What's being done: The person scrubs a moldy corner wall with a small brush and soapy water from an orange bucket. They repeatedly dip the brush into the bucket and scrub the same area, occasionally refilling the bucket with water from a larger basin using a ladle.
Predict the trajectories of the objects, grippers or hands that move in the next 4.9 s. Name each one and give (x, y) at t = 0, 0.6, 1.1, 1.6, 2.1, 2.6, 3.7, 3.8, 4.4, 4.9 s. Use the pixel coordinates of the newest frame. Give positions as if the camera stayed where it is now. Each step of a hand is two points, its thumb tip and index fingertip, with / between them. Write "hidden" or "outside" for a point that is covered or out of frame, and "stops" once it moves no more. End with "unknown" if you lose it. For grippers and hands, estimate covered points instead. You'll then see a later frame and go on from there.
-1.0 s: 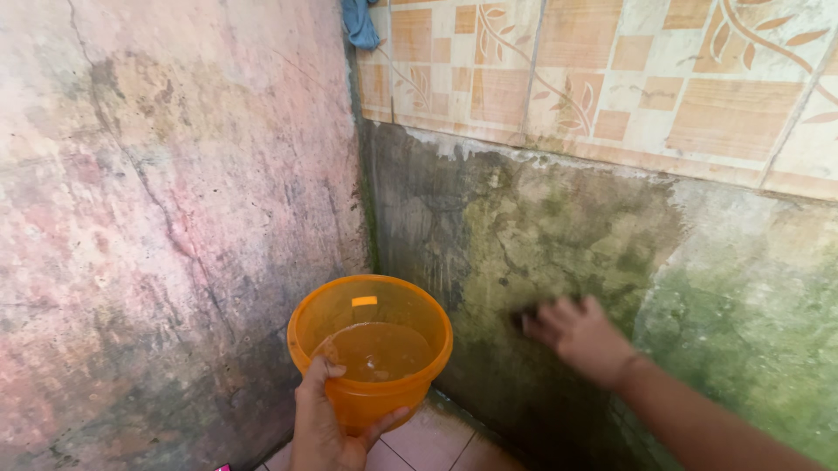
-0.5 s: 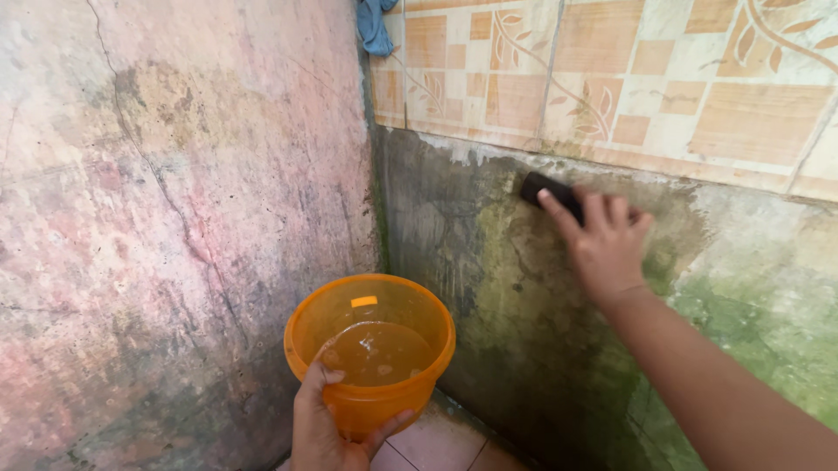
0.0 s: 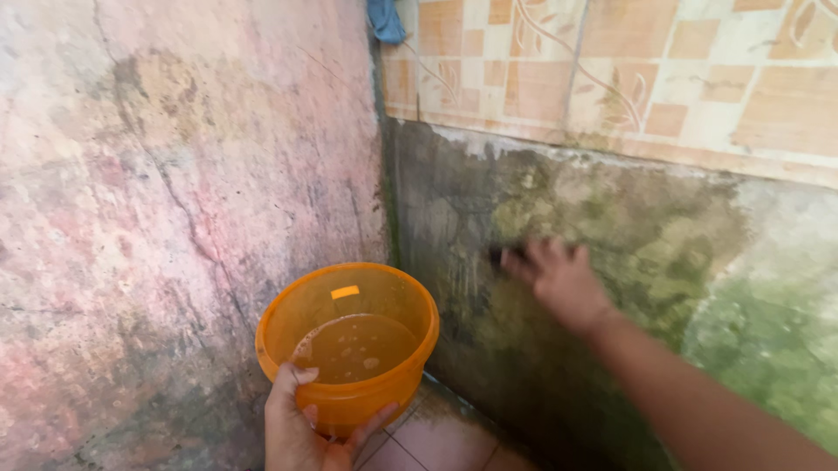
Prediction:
orange plastic bucket: (347, 345) (344, 350) (389, 341) (395, 346) (390, 343) (373, 346) (352, 343) (349, 344) (346, 343) (360, 338)
small black scrub brush: (521, 255) (501, 324) (391, 365) (513, 248) (494, 234) (508, 350) (488, 348) (506, 378) (459, 265) (381, 303)
left hand: (306, 361)/(327, 344) (310, 363)/(321, 346) (362, 352)/(319, 356) (355, 345)/(339, 354) (353, 349)/(342, 351) (340, 351)/(322, 355) (317, 344)/(301, 349) (315, 346)/(299, 354) (305, 343)/(293, 359) (340, 341)/(284, 355)
right hand: (554, 284)/(507, 255) (519, 339)/(504, 330) (399, 381)/(385, 363) (544, 279)/(499, 253) (517, 268)/(479, 240) (521, 379)/(507, 370) (503, 373)/(489, 366) (520, 407)/(507, 402) (485, 288)/(454, 266) (396, 321)/(383, 293)

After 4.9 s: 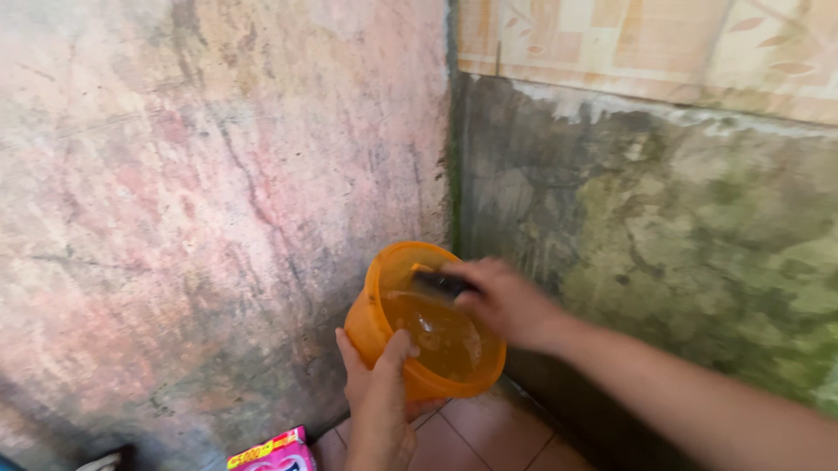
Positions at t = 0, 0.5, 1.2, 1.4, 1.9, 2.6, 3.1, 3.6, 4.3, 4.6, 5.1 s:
orange plastic bucket: (424, 323) (464, 334) (459, 339) (463, 340) (484, 351) (488, 355) (484, 344) (527, 351) (519, 367) stops
small black scrub brush: (446, 284) (498, 256) (605, 223) (636, 183) (634, 258) (647, 268) (643, 285) (531, 383) (683, 346) (703, 261) (736, 399)
left hand: (405, 327)/(342, 333) (425, 327)/(406, 336) (420, 334)/(405, 342) (423, 335)/(410, 343) (440, 343)/(429, 350) (452, 361)/(429, 355) (448, 351)/(405, 340) (511, 365)/(428, 342) (477, 360)/(453, 359) (482, 366)/(456, 358) (488, 374)/(456, 362)
right hand: (462, 305)/(449, 272) (513, 269)/(499, 246) (645, 255)/(594, 223) (673, 225)/(626, 181) (693, 280)/(618, 257) (716, 299)/(638, 267) (676, 309)/(628, 266) (526, 409)/(510, 392) (715, 384)/(657, 351) (768, 299)/(690, 262) (767, 436)/(697, 400)

